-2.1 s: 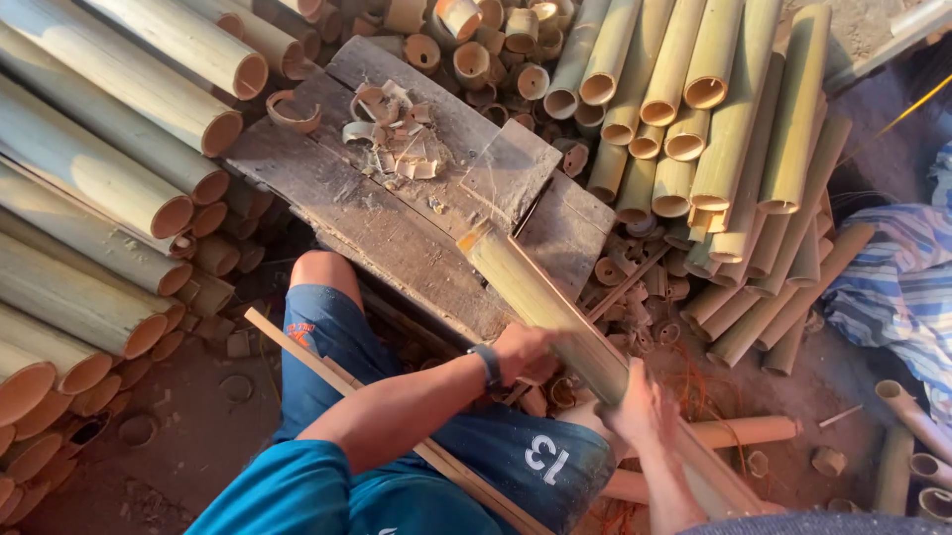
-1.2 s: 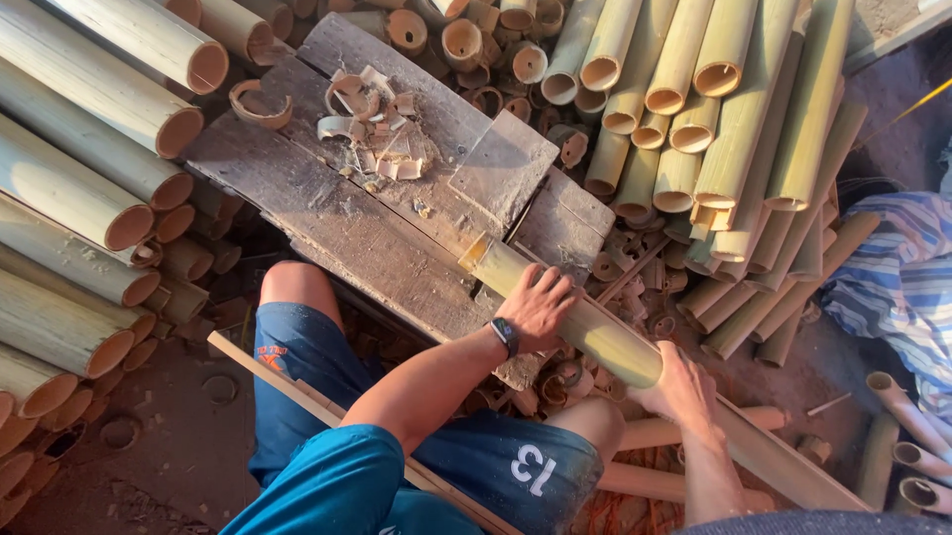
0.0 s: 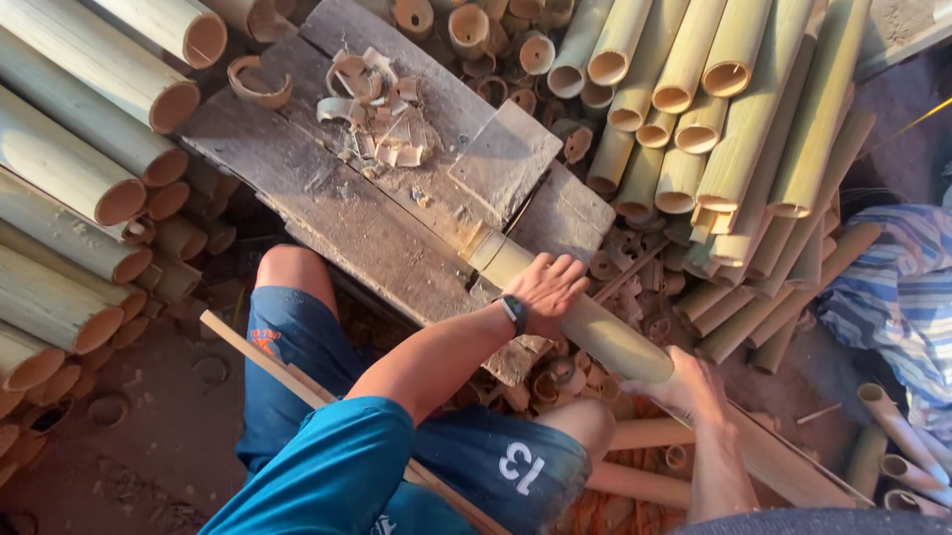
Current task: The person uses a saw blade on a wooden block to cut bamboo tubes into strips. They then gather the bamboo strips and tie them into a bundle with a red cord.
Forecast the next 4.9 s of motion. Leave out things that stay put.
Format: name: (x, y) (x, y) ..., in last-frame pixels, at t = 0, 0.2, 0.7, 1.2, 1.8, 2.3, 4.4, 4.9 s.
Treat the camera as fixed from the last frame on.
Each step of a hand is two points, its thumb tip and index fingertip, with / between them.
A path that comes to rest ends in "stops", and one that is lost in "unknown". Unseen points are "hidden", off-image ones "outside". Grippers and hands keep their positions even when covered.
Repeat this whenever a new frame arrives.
bamboo tube: (662, 374) (665, 386) (601, 435) (597, 429) (620, 511) outside hidden hidden
bamboo tube: (652, 486) (652, 486) (652, 486) (652, 486) (652, 486) (652, 486) (736, 532) outside
thin bamboo strip: (744, 416) (740, 428) (609, 411) hidden hidden outside (607, 528) outside
bamboo ring offcut: hidden hidden (454, 312) (450, 341) hidden hidden hidden hidden
left hand: (562, 348)/(576, 289) (570, 351)/(583, 295) (441, 358)/(479, 289) (456, 351)/(488, 324) (532, 399)/(580, 382) outside unknown
right hand: (625, 389)/(655, 364) (632, 400)/(660, 369) (590, 463)/(619, 415) (589, 504)/(610, 456) outside/(641, 499) outside (591, 511)/(574, 515) outside

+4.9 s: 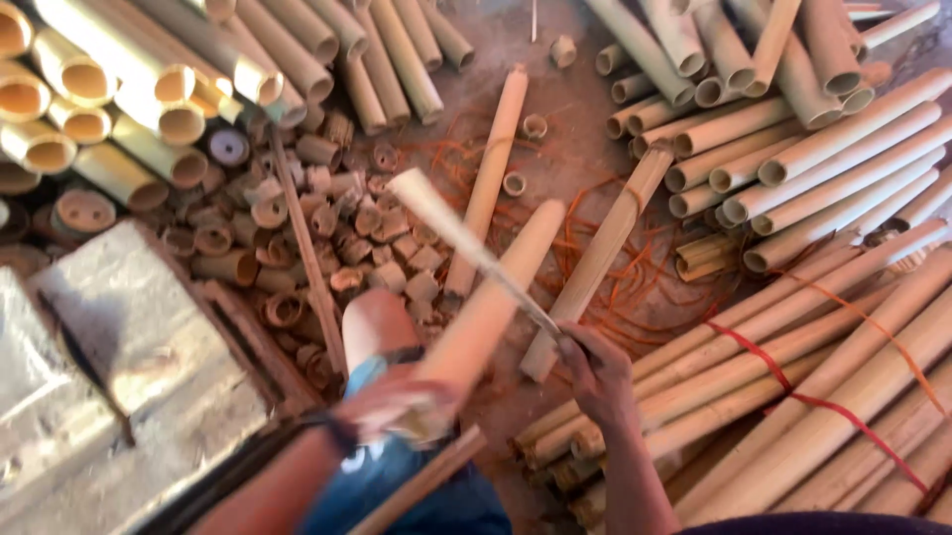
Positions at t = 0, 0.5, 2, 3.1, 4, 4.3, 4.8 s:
bamboo tube: (488, 315) (301, 418) (357, 345) (266, 400) (283, 390) (277, 392) (297, 311)
thin bamboo strip: (535, 312) (350, 352) (310, 530) (348, 526) stops
thin bamboo strip: hidden hidden hidden (347, 352) (328, 350) (318, 352) (302, 279)
left hand: (440, 395)/(452, 384) (122, 530)/(121, 493) (174, 512)/(171, 475) outside/(111, 521) (131, 522)/(123, 508) (116, 527)/(111, 512) (234, 392)/(197, 365)
right hand: (559, 344)/(555, 327) (336, 389)/(325, 357) (339, 487)/(318, 484) (379, 340)/(370, 325) (359, 354)/(335, 331) (363, 360)/(316, 331) (337, 310)/(296, 277)

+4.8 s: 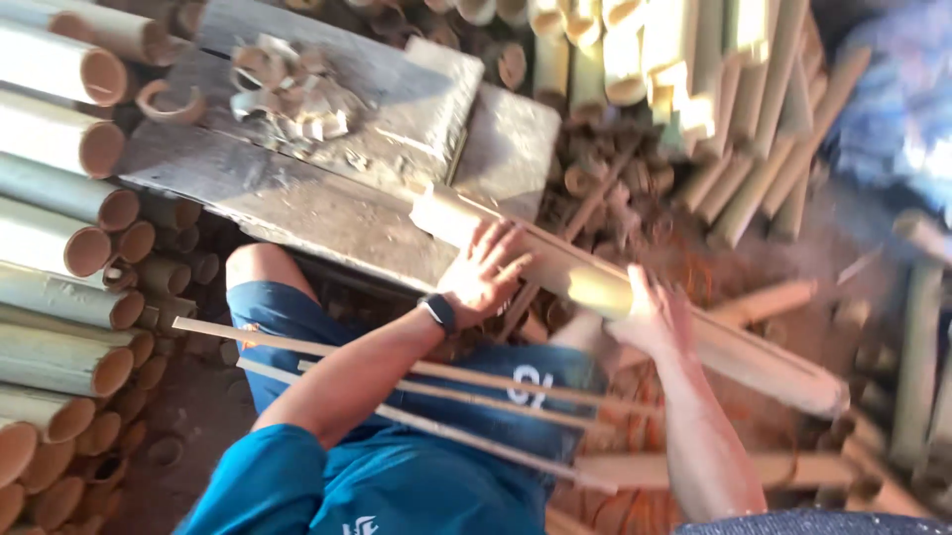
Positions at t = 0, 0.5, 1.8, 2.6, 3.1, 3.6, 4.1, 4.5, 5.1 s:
bamboo tube: (625, 300) (620, 292) (624, 283) (566, 362) (536, 360) (534, 364) (528, 356) (540, 333) (557, 302)
thin bamboo strip: (625, 276) (627, 271) (639, 267) (577, 341) (556, 331) (538, 344) (531, 339) (551, 311) (576, 278)
left hand: (513, 286)/(531, 252) (525, 291)/(533, 228) (532, 286)/(544, 229) (349, 232)/(362, 227) (379, 274)/(357, 236) (399, 280)/(380, 266) (396, 291)/(383, 290) (469, 273)/(450, 228) (533, 259)/(537, 244)
right hand: (613, 316)/(626, 272) (605, 311)/(626, 275) (601, 320)/(628, 286) (549, 399)/(562, 340) (531, 391)/(566, 330) (561, 355)/(576, 352) (597, 365)/(563, 355) unknown

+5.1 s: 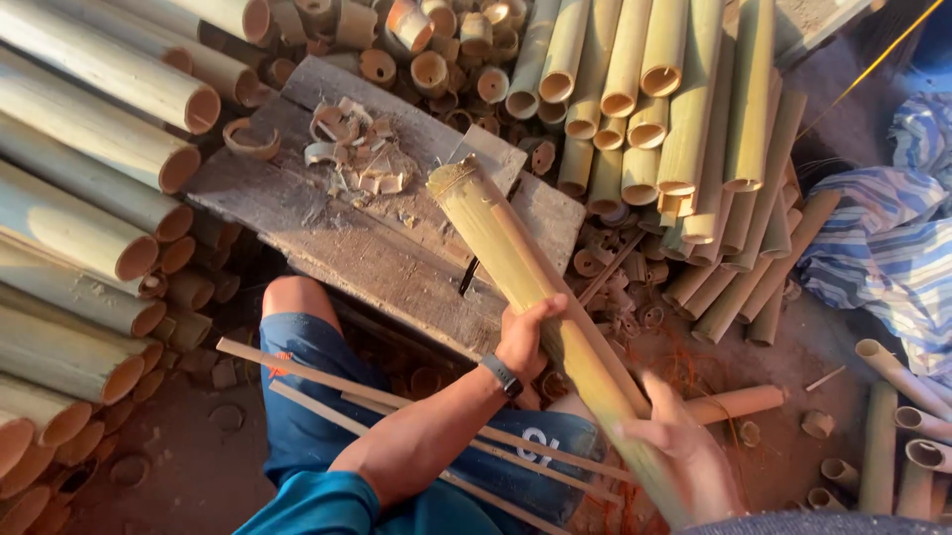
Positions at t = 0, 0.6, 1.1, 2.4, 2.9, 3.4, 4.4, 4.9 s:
bamboo tube: (573, 345) (607, 343) (611, 329) (623, 335) (620, 345) (588, 408) outside outside
thin bamboo strip: (588, 324) (633, 336) (642, 325) (687, 350) (683, 356) (617, 392) outside outside
long bamboo strip: (431, 415) (431, 415) (431, 415) (431, 415) (431, 415) (431, 415) (431, 415) (496, 421)
short bamboo strip: (483, 447) (483, 447) (483, 447) (483, 447) (483, 447) (483, 447) (520, 451) (537, 453)
bamboo ring offcut: hidden hidden hidden hidden (441, 243) (425, 322) hidden hidden
left hand: (562, 303)/(562, 290) (546, 335)/(558, 299) (541, 320)/(564, 281) (561, 328)/(566, 274) (519, 325)/(532, 254) (422, 323)/(456, 297) outside/(673, 522) (519, 486)/(571, 411)
right hand: (617, 421)/(643, 372) (600, 374)/(624, 324) (610, 358)/(627, 317) (619, 365)/(641, 335) (617, 378)/(639, 344) (600, 444)/(615, 385) outside outside

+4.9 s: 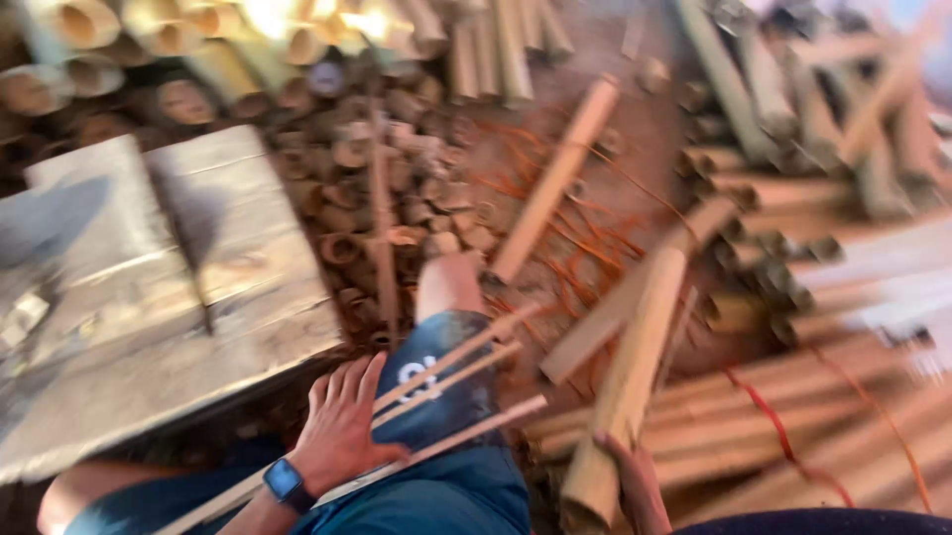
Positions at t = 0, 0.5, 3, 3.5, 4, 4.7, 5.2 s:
bamboo tube: (555, 178) (555, 178) (562, 245) (598, 328) (428, 328) (368, 372) (444, 293)
thin bamboo strip: (402, 464) (366, 481) hidden (371, 521) stops
thin bamboo strip: (662, 364) hidden (582, 302) (689, 361) (620, 339) (372, 363) (406, 294)
long bamboo strip: (364, 412) (363, 482) (356, 509) stops
short bamboo strip: (409, 404) (342, 502) hidden hidden hidden hidden hidden
left hand: (411, 447)/(389, 354) (342, 515)/(337, 510) unknown

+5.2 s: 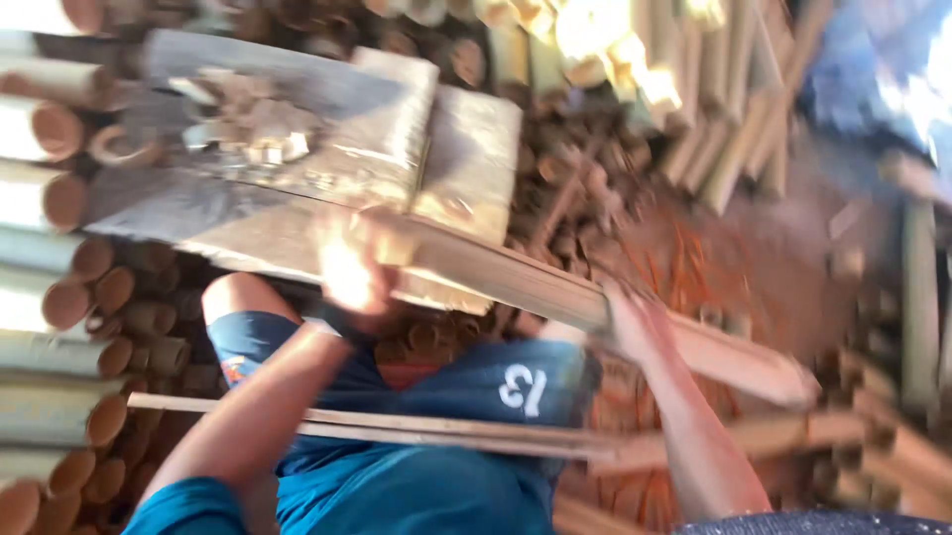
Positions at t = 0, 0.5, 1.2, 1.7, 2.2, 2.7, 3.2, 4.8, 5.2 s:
bamboo tube: (588, 305) (584, 269) (591, 265) (592, 266) (573, 278) (545, 340) (512, 337) hidden (502, 270)
thin bamboo strip: (595, 285) (597, 248) (612, 252) (617, 252) (620, 269) (569, 321) (532, 304) hidden (517, 241)
bamboo ring offcut: hidden hidden hidden hidden (364, 234) (298, 264) hidden hidden hidden
left hand: (393, 267)/(379, 224) (495, 287)/(498, 239) (494, 277)/(496, 230) (496, 277)/(492, 231) (475, 257)/(458, 212) (314, 245)/(322, 249) (353, 269)/(328, 217) (525, 281)/(517, 188) (476, 231)/(471, 225)
right hand: (593, 337)/(603, 284) (587, 291)/(590, 239) (588, 297)/(607, 258) (588, 298)/(605, 260) (584, 311)/(596, 263) (546, 374)/(550, 319) (532, 367)/(553, 313) unknown

